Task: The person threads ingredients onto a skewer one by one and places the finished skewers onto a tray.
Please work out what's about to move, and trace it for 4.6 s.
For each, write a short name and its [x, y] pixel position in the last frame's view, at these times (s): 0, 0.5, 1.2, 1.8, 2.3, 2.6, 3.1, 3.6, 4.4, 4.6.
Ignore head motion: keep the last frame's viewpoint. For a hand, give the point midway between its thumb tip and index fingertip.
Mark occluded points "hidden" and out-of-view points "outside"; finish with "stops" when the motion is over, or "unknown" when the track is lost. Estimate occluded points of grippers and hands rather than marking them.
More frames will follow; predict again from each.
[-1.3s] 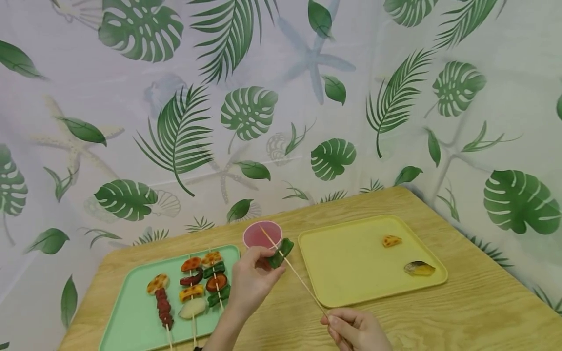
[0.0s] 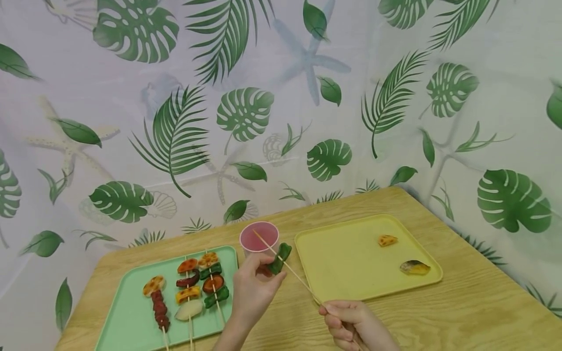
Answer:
wooden skewer stick: [305, 286] [303, 286] [306, 284] [312, 288] [311, 285] [313, 284] [348, 275] [415, 255] [404, 253] [386, 263]
green pepper piece: [280, 258] [282, 259] [285, 264] [296, 261] [298, 271] [296, 264] [323, 255] [396, 241] [387, 240] [355, 241]
yellow and dark fish slice: [414, 267] [414, 267] [414, 267] [414, 267] [414, 267] [414, 267] [414, 267] [414, 267] [405, 264] [376, 269]
left hand: [290, 260] [292, 261] [295, 265] [305, 263] [306, 272] [305, 266] [312, 268] [311, 276] [311, 281] [321, 281]
right hand: [328, 298] [322, 302] [322, 298] [331, 294] [331, 295] [331, 289] [357, 274] [420, 259] [403, 263] [379, 264]

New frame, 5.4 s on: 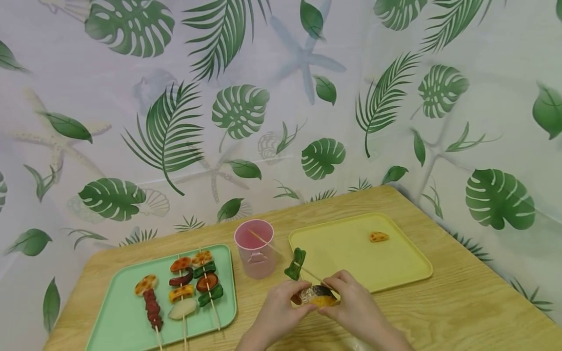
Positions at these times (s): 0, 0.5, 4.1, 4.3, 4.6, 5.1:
wooden skewer stick: [314, 276] [348, 276] hidden hidden [316, 308] [313, 304]
green pepper piece: [296, 263] [323, 251] hidden hidden [309, 300] [305, 297]
yellow and dark fish slice: [317, 295] [293, 281] [267, 253] [272, 254] [275, 256] [285, 265]
left hand: [321, 286] [301, 273] [274, 253] [277, 254] [279, 256] [288, 265]
right hand: [325, 288] [351, 273] unknown

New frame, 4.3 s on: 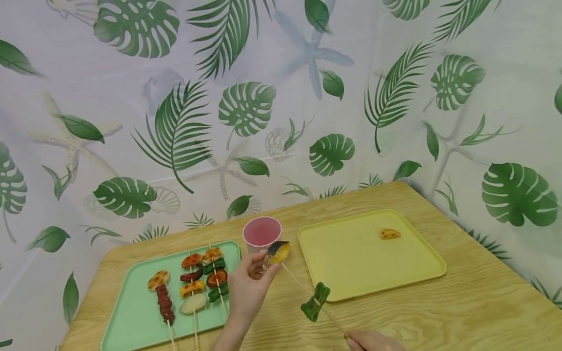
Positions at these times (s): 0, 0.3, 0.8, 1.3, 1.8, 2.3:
green pepper piece: hidden [317, 298] [312, 294] [307, 294] [305, 289] [319, 285]
yellow and dark fish slice: [278, 253] [281, 254] [291, 263] [291, 268] [293, 268] [310, 264]
left hand: [284, 252] [287, 254] [295, 263] [296, 268] [297, 267] [312, 261]

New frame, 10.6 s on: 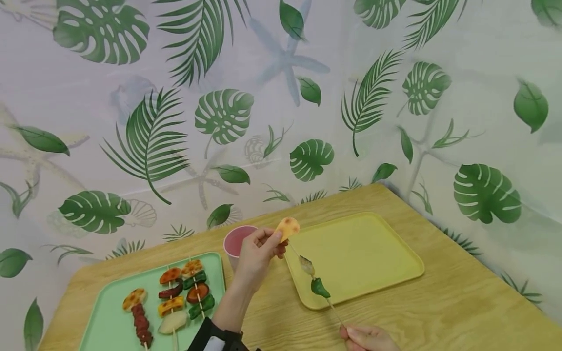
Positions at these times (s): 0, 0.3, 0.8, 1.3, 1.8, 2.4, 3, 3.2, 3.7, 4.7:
wooden skewer stick: [329, 302] [330, 299] [324, 296] [295, 310] [251, 319] [160, 317] [106, 332] [89, 345] [92, 347] outside
green pepper piece: [320, 288] [320, 284] [313, 281] [285, 295] [241, 303] [151, 290] [108, 301] [94, 316] [99, 321] [99, 322]
yellow and dark fish slice: [306, 265] [307, 262] [299, 261] [272, 277] [229, 284] [147, 274] [111, 283] [100, 300] [106, 306] [104, 307]
orange grilled food piece: [287, 228] [288, 225] [282, 229] [257, 246] [220, 250] [137, 246] [107, 257] [100, 274] [110, 281] [107, 282]
left hand: [291, 230] [291, 229] [286, 232] [262, 244] [225, 247] [167, 294] [135, 322] [118, 335] [113, 347] [154, 333]
right hand: [347, 320] [350, 318] [345, 311] [312, 324] [273, 339] [181, 349] outside outside outside [210, 315]

